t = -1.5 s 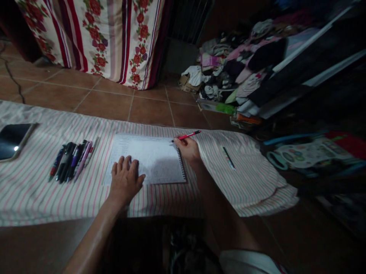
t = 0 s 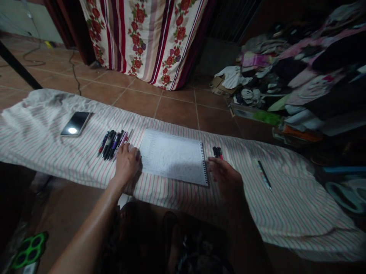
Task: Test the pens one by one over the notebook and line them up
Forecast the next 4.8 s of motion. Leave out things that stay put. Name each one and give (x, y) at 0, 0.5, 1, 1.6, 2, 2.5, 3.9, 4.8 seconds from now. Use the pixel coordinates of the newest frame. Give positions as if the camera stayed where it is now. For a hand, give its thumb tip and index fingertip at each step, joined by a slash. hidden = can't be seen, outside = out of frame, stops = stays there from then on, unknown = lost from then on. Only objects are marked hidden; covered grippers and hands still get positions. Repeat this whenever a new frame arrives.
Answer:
black pen: hidden hidden (108, 147) (109, 147) (109, 145) hidden (176, 163) (176, 165)
left hand: (138, 155)/(138, 151) (113, 148)/(112, 146) (109, 151)/(107, 149) stops
right hand: (210, 162)/(208, 159) (160, 177)/(157, 176) (161, 174)/(158, 175) (159, 174)/(155, 175) (159, 173)/(155, 174) (164, 170)/(161, 170) (186, 164)/(184, 161) (184, 162)/(183, 163)

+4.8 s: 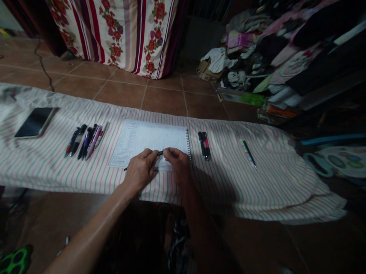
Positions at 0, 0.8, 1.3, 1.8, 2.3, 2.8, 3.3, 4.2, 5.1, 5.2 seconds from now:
left hand: (158, 158)/(161, 155) (155, 160)/(161, 150) (155, 158)/(155, 151) (157, 161)/(155, 160) (160, 158)/(160, 165) (155, 158)/(155, 163) (156, 157)/(157, 164) (156, 159)/(156, 165) (154, 161)/(158, 155) (154, 162)/(158, 153)
right hand: (164, 150)/(163, 152) (163, 150)/(161, 152) (173, 145)/(169, 147) (166, 148)/(163, 151) (168, 148)/(168, 142) (165, 148)/(166, 151) (167, 147)/(169, 140) (166, 149)/(179, 137) (173, 145)/(177, 140) (173, 145)/(176, 140)

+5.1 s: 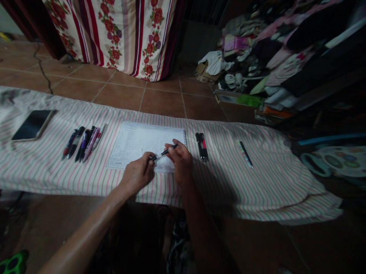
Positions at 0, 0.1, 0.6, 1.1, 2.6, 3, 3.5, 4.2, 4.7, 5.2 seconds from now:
black pen: (154, 158) (154, 158) (152, 159) (149, 158) (152, 158) (146, 154) (142, 153) (144, 154) stops
thin pen ink refill: (160, 156) (160, 156) (157, 156) (158, 154) (156, 158) (165, 151) (163, 150) (162, 151) (159, 152) (159, 153)
left hand: (152, 162)/(155, 156) (151, 164)/(155, 154) (154, 159)/(156, 157) (149, 158)/(149, 159) (152, 159)/(153, 161) (147, 159)/(148, 154) (140, 156)/(144, 151) (143, 156)/(146, 152) (145, 156)/(148, 153) (147, 156)/(151, 153)
right hand: (169, 146)/(174, 141) (170, 146)/(173, 141) (167, 149)/(169, 145) (178, 145)/(178, 143) (160, 153)/(158, 158) (174, 146)/(172, 150) (174, 144)/(171, 147) (174, 144)/(171, 146) (172, 145)/(170, 146) (170, 146)/(168, 147)

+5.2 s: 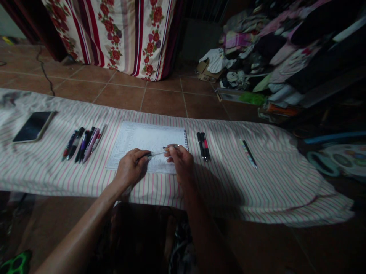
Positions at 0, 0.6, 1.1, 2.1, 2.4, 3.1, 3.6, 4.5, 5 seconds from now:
black pen tip section: (166, 148) (166, 148) (166, 148) (166, 148) (168, 148) (171, 148) (177, 141) (175, 144) (172, 145)
left hand: (147, 157)/(151, 153) (154, 157)/(154, 154) (155, 160)/(157, 157) (153, 160)/(157, 158) (153, 159)/(156, 157) (149, 157)/(149, 155) (149, 157)/(149, 154) (152, 159)/(154, 157) (152, 159)/(155, 157)
right hand: (170, 146)/(169, 147) (168, 147)/(167, 142) (165, 149)/(164, 150) (165, 150)/(164, 151) (162, 151)/(161, 149) (170, 150)/(170, 147) (177, 143)/(175, 137) (174, 143)/(170, 142) (170, 145)/(169, 141)

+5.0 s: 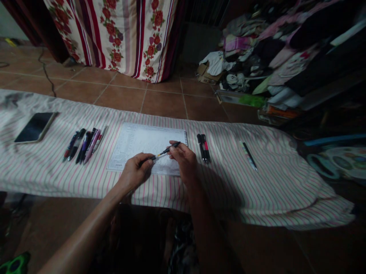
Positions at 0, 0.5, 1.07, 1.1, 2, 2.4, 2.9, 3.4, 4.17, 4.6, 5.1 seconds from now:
black pen tip section: (172, 147) (167, 150) (167, 150) (166, 150) (165, 151) (165, 151) (164, 151) hidden hidden hidden hidden
right hand: (170, 147)/(170, 143) (165, 150)/(164, 147) (165, 150)/(164, 147) (165, 150)/(164, 147) (160, 152)/(162, 153) (160, 152)/(162, 153) (160, 152)/(160, 150) (159, 154)/(159, 147) (160, 153)/(159, 153) (159, 155)/(160, 149) (157, 159)/(160, 166)

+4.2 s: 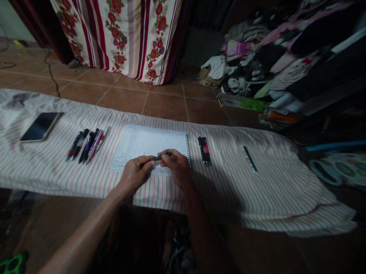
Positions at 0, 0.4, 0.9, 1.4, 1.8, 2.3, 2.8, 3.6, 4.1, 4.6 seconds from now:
black pen: (156, 158) (154, 159) (154, 164) (155, 165) (155, 165) (158, 167) (156, 164) (156, 161) (155, 164) (156, 161)
left hand: (155, 163)/(157, 159) (153, 162)/(155, 160) (153, 167)/(156, 162) (154, 167)/(155, 164) (153, 169)/(158, 163) (156, 170)/(157, 173) (158, 169)/(162, 165) (157, 164)/(159, 163) stops
right hand: (163, 155)/(161, 155) (161, 156)/(162, 151) (159, 160)/(161, 168) (161, 166)/(158, 165) (161, 162)/(160, 167) (162, 158)/(161, 165) (162, 160)/(163, 159) (161, 152)/(159, 158) (159, 154)/(163, 160) (162, 152)/(160, 157)

